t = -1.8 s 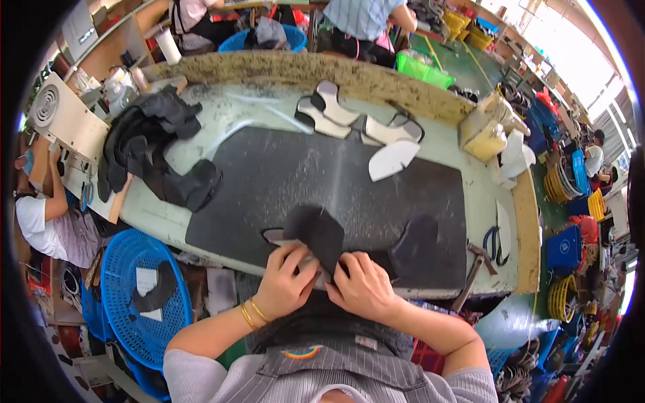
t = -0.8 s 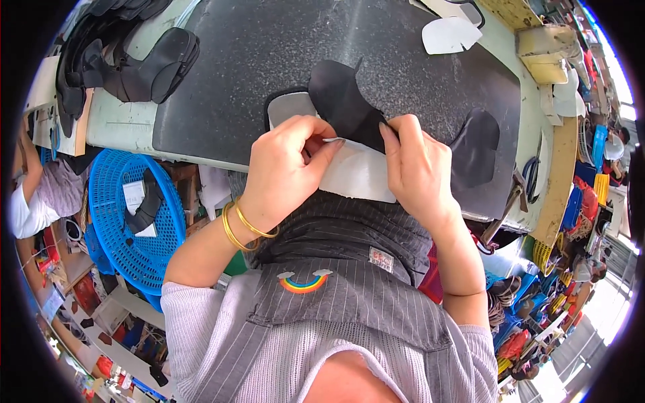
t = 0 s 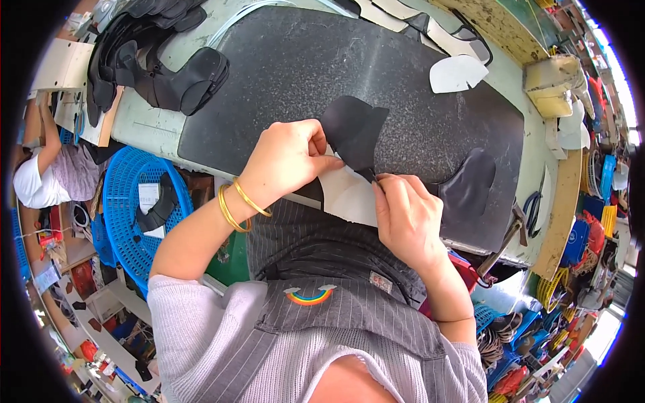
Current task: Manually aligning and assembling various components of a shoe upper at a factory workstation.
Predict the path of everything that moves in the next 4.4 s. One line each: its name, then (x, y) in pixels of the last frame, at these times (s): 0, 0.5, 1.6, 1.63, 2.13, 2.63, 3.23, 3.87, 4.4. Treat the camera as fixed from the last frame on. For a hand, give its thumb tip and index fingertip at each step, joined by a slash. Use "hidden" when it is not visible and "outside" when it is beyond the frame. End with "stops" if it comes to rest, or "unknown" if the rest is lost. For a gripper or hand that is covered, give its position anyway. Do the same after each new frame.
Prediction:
black shoe upper with white lining: (388, 183) (388, 195) (368, 192) (369, 193) (368, 194) (372, 194) (374, 194) (382, 189) (383, 197)
left hand: (335, 162)/(320, 150) (324, 159)/(307, 148) (330, 143)/(320, 138) (328, 143)/(317, 137) (325, 144)/(321, 126) (319, 143)/(331, 141) (325, 128)/(320, 94) (324, 219)/(340, 180) (363, 227)/(376, 211)
right hand: (375, 195)/(383, 192) (352, 213)/(357, 187) (327, 207)/(333, 160) (328, 207)/(333, 160) (317, 206)/(328, 157) (319, 204)/(328, 156) (327, 212)/(328, 149) (370, 223)/(361, 203) (386, 245)/(380, 221)

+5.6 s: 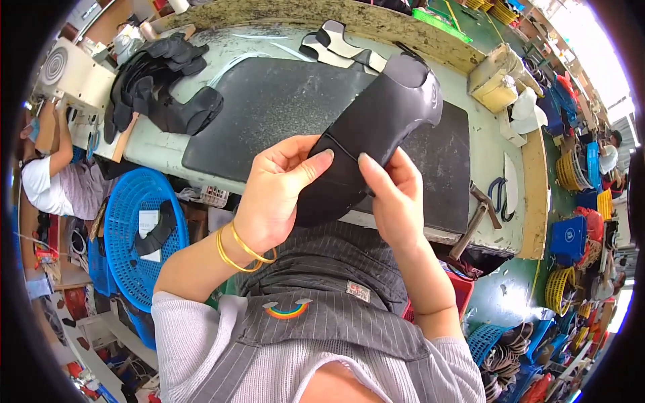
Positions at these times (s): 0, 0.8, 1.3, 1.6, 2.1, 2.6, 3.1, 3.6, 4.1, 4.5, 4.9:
black shoe upper with white lining: (368, 131) (305, 180) (175, 121) (171, 105) stops
black shoe upper with white lining: (363, 56) (363, 56) (363, 56) (363, 56) (365, 59) (378, 62) (370, 101) (355, 174) (353, 179) (353, 179) (350, 164)
white notched heel stiffener: (397, 88) (397, 88) (397, 88) (397, 88) (409, 95) (438, 121) (438, 121) (435, 117) (375, 150) (350, 171) (351, 171)
left hand: (329, 156)/(338, 142) (254, 156)/(244, 186) (151, 111)/(155, 117) (188, 82)/(173, 77) (373, 60)/(368, 44) (375, 71)/(384, 52) (358, 118)/(389, 79) (353, 204)/(366, 170) (325, 175)/(319, 140) (320, 172)/(323, 155) (320, 182)/(329, 162)
right hand: (369, 168)/(362, 144) (273, 231)/(272, 202) (326, 165)/(325, 169) (421, 106)/(421, 109) (416, 107)/(419, 95) (416, 63)/(414, 62) (437, 75)/(449, 67) (448, 116)/(457, 113) (414, 157)/(413, 145) (374, 170)/(375, 156) (374, 173)/(375, 161)

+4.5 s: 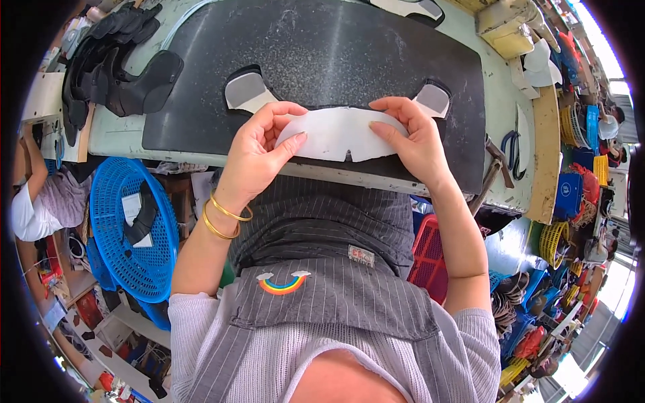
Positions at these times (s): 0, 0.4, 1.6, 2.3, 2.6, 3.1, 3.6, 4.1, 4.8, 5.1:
black shoe upper with white lining: (343, 113) (343, 123) (347, 133) (344, 149) (350, 146) (355, 156) (351, 167) (347, 170) (342, 170) (340, 174)
white notched heel stiffener: (345, 134) (345, 134) (352, 124) (346, 153) (350, 146) (357, 149) (349, 165) (342, 173) (336, 177) (330, 179)
pale blue foam strip: outside outside outside outside outside outside (413, 18) (372, 165) (333, 173) (342, 154)
left hand: (305, 136)/(307, 114) (306, 147)/(315, 121) (330, 126)/(341, 102) (315, 171)/(330, 153) (321, 161)/(325, 155) (337, 191)/(344, 174) (336, 204)/(349, 185) (323, 203)/(320, 168) (300, 181)/(293, 154) (304, 188)/(301, 156)
right hand: (373, 126)/(373, 107) (374, 129)/(373, 114) (368, 142)/(369, 113) (379, 180)/(368, 151) (393, 173)/(376, 145) outside (440, 45)/(432, 21) (362, 151)/(371, 142) (314, 165)/(321, 158) (350, 172)/(354, 163)

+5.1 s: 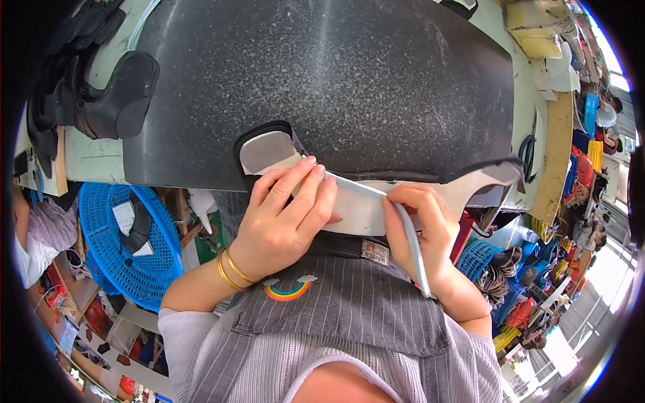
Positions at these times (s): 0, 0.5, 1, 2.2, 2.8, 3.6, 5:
black shoe upper with white lining: (373, 201) (370, 202) (379, 201) (374, 194) (369, 195) (434, 162) (370, 172)
white notched heel stiffener: (363, 210) (366, 209) (387, 209) (355, 201) (349, 202) hidden hidden
pale blue foam strip: (388, 198) (386, 181) (391, 179) (393, 176) (394, 177) hidden hidden
left hand: (331, 215)/(329, 183) (367, 240)/(348, 183) (393, 255)/(385, 190) (430, 237)/(436, 180) (429, 239)/(440, 177) (412, 183)/(451, 168) (345, 176)/(350, 162)
right hand: (385, 202)/(392, 195) (385, 185)/(399, 176) (424, 192)/(430, 183) (451, 168)/(455, 162) (452, 163)/(455, 159) (449, 248)/(427, 238) (403, 196)/(391, 170)

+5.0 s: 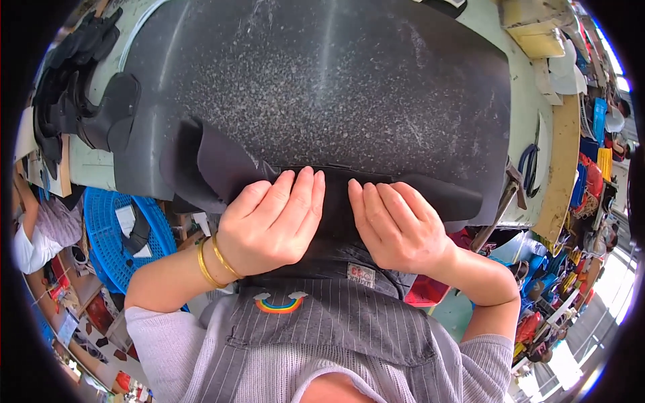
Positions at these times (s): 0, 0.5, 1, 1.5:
black shoe upper with white lining: (335, 189) (340, 188) (324, 184) (321, 183)
left hand: (305, 194)/(310, 180) (318, 227)/(341, 200) (355, 225)/(361, 206) (361, 225)/(369, 205)
right hand: (376, 215)/(358, 187) (372, 244)/(364, 222) (370, 245)/(382, 215) (383, 242)/(396, 212)

